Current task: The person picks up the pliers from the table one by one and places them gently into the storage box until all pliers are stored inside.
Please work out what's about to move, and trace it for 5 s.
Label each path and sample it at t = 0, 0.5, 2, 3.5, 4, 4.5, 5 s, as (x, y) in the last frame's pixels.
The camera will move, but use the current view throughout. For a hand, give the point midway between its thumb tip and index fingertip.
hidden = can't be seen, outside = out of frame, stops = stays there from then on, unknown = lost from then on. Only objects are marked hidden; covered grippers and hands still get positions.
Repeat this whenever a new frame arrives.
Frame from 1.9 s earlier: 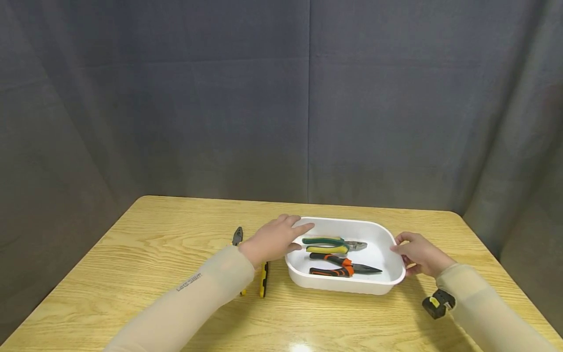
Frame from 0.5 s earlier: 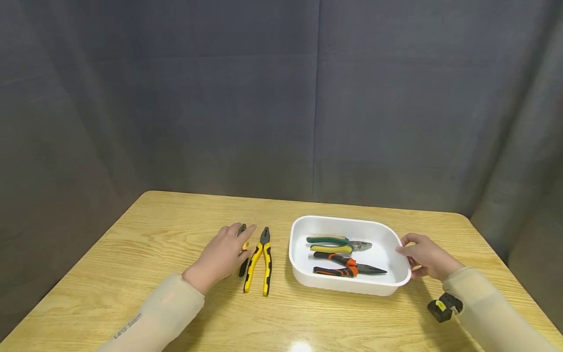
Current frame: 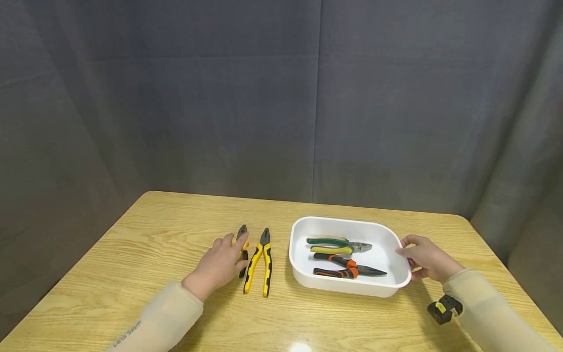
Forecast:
orange and black combination pliers: (241, 246) (240, 246) (237, 244) (234, 233) (241, 234) (248, 231) (255, 231)
left hand: (251, 244) (249, 252) (252, 245) (250, 234) (254, 236) (262, 235) (266, 237)

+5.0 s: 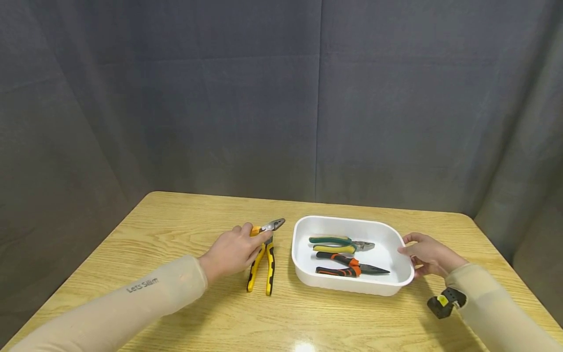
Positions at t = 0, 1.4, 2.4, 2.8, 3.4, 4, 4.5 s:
orange and black combination pliers: (258, 231) (290, 231) (313, 236) (322, 239) (333, 243) (342, 247) hidden
left hand: (269, 236) (297, 239) (318, 244) (325, 248) (334, 252) (342, 256) unknown

